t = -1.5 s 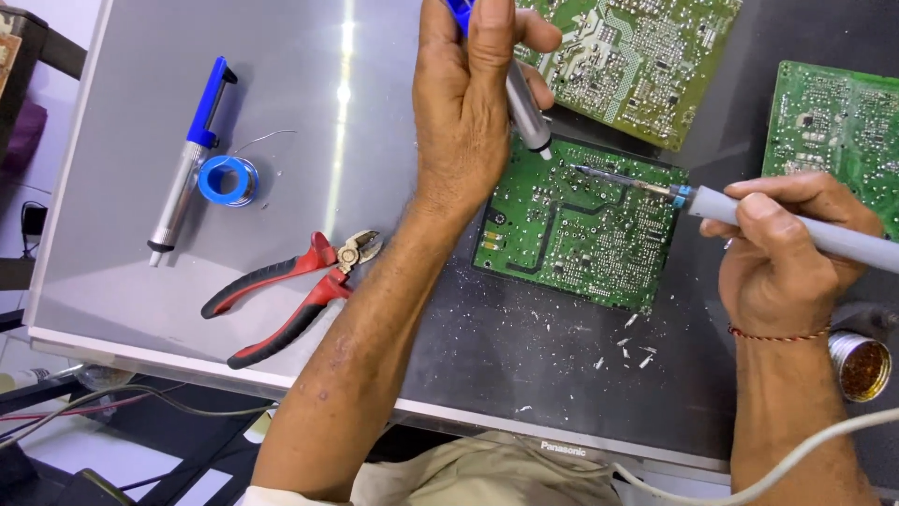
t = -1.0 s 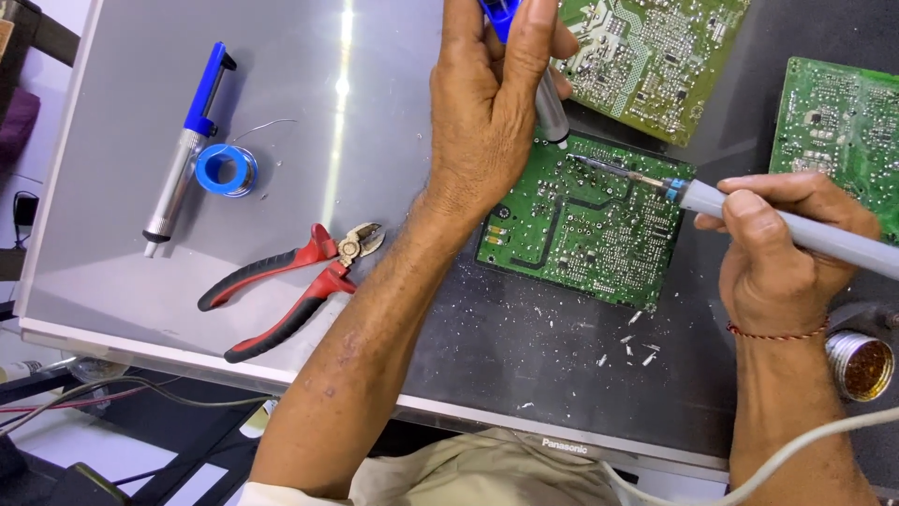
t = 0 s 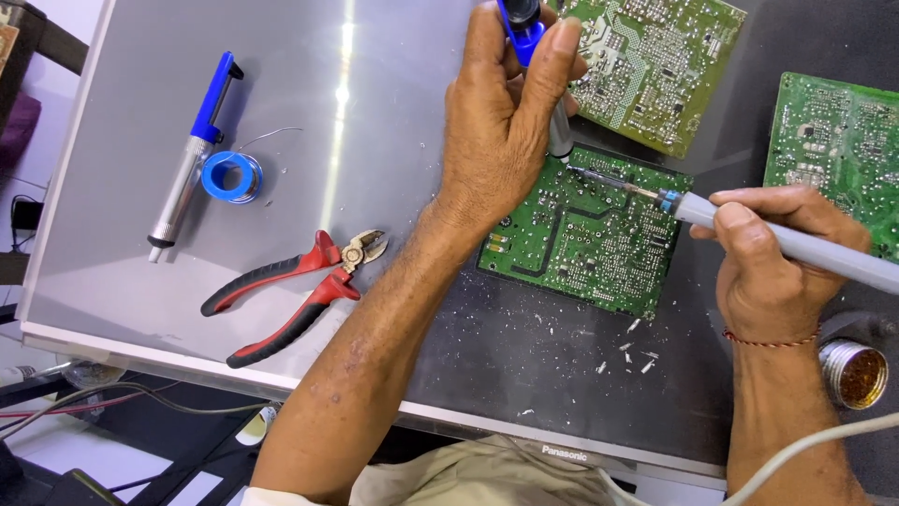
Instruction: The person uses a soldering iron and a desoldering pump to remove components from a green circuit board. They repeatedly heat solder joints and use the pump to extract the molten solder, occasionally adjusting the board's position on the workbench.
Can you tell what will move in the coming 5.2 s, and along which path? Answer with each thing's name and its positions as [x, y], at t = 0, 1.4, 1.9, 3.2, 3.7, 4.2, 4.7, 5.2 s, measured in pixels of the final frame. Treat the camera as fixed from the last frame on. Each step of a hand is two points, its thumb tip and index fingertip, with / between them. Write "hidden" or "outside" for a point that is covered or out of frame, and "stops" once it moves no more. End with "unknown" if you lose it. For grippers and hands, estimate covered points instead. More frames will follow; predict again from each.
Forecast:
grey soldering iron: [716, 218] [715, 216] [717, 216] [738, 222] stops
left hand: [565, 43]/[557, 26] [565, 48]/[559, 21] [570, 49]/[563, 21] [558, 42]/[557, 21] [581, 52]/[575, 39] [581, 55]/[575, 36] [580, 56]/[574, 34] [571, 45]/[567, 17]
right hand: [728, 207]/[722, 194] [726, 207]/[719, 192] [727, 207]/[720, 194] [753, 211]/[746, 194] stops

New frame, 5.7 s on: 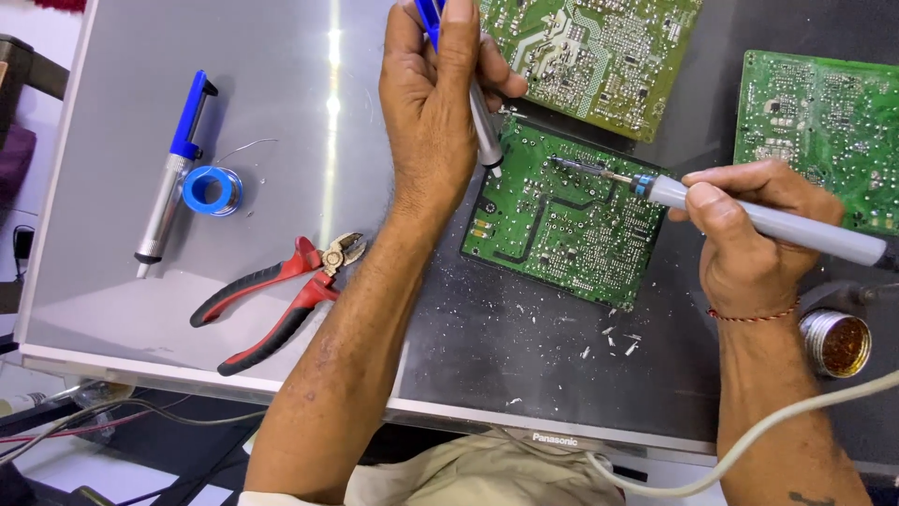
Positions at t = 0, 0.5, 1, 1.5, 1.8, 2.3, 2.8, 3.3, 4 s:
blue and silver desoldering pump: [461, 77] [483, 98] [479, 113] [469, 117] [468, 118] [467, 118] [428, 69] [453, 20] [469, 35]
left hand: [460, 10]/[471, 21] [522, 123]/[496, 96] [506, 153]/[496, 126] [504, 156]/[484, 143] [503, 158]/[479, 147] [502, 158]/[480, 151] outside/[454, 3] outside/[469, 29] outside

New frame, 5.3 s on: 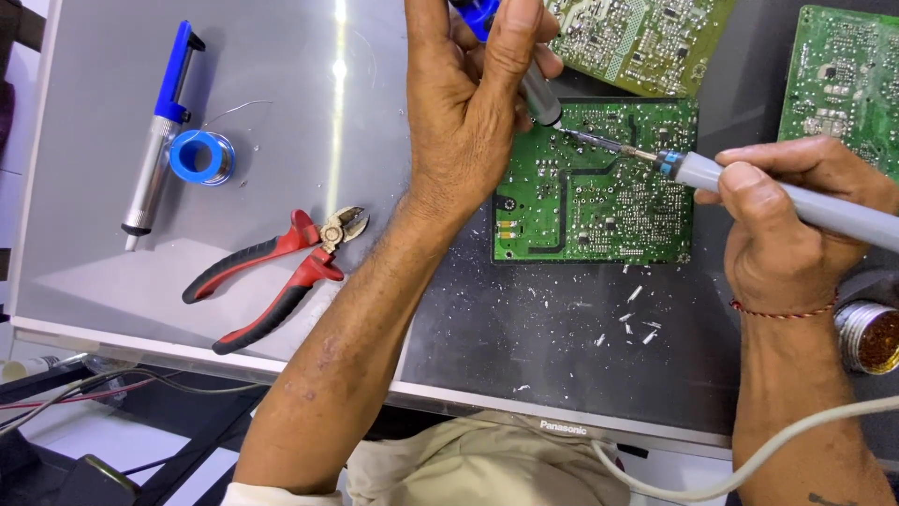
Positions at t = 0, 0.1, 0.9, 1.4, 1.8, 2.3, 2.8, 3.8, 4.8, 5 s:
blue and silver desoldering pump: [513, 59] [513, 60] [512, 62] [511, 59] [520, 64] [448, 32] [489, 48] stops
left hand: [519, 10]/outside [517, 11]/outside [518, 14]/outside [518, 10]/outside [535, 21]/outside outside [486, 6]/outside [497, 8]/outside stops

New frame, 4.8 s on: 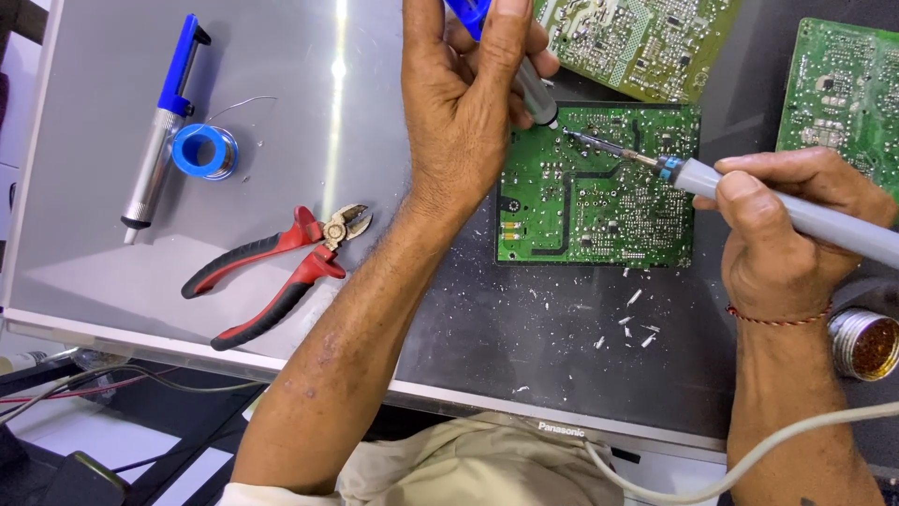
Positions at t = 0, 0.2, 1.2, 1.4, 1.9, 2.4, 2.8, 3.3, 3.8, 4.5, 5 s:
blue and silver desoldering pump: [506, 55] [504, 55] [503, 51] [500, 45] [508, 50] [510, 53] [488, 45] [381, 28] [390, 32] [393, 37] [507, 52]
left hand: [511, 10]/outside [511, 6]/outside [506, 4]/outside [495, 2]/outside [517, 11]/outside [516, 12]/outside outside outside/[403, 13] outside outside outside

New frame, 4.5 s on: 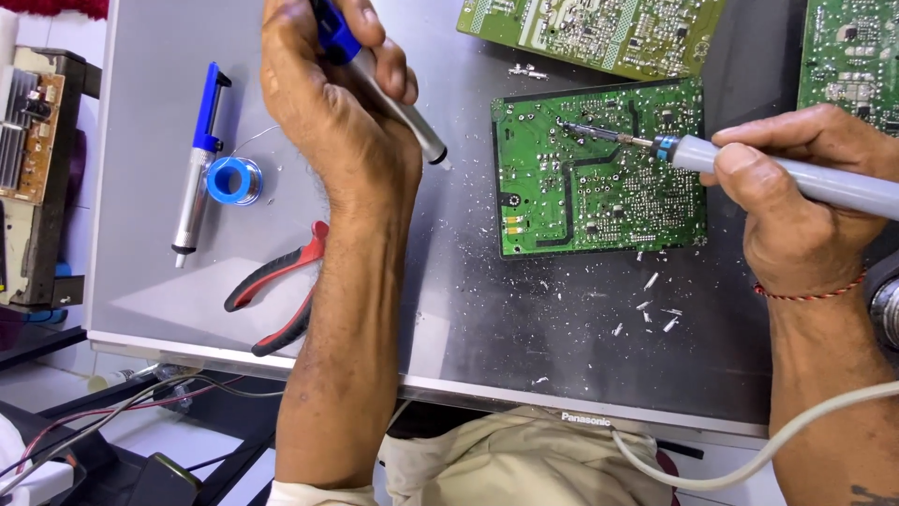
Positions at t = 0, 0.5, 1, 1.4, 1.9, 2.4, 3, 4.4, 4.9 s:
blue and silver desoldering pump: [360, 63] [465, 61] [486, 62] [497, 63] [422, 46] [449, 57] stops
left hand: [299, 10]/[336, 20] [454, 5]/outside [475, 16]/outside [499, 22]/outside [386, 5]/outside [434, 18]/[419, 6] [443, 17]/outside [442, 17]/[430, 7] [442, 14]/[431, 8]

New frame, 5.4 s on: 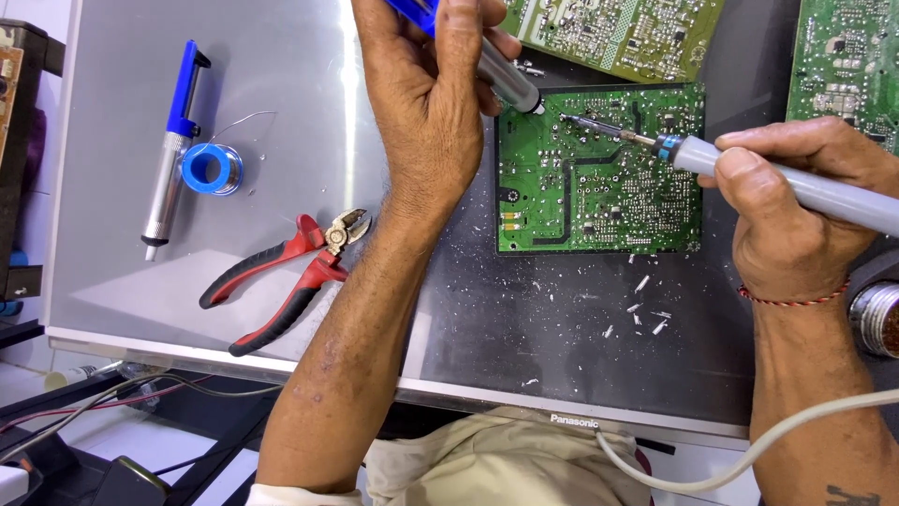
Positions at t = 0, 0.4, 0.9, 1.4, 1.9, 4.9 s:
left hand: outside outside outside outside [456, 1]/outside outside
right hand: [735, 153]/[731, 137] [736, 154]/[732, 138] [736, 155]/[732, 138] [736, 156]/[737, 139] [737, 155]/[738, 139] [756, 142]/[751, 135]

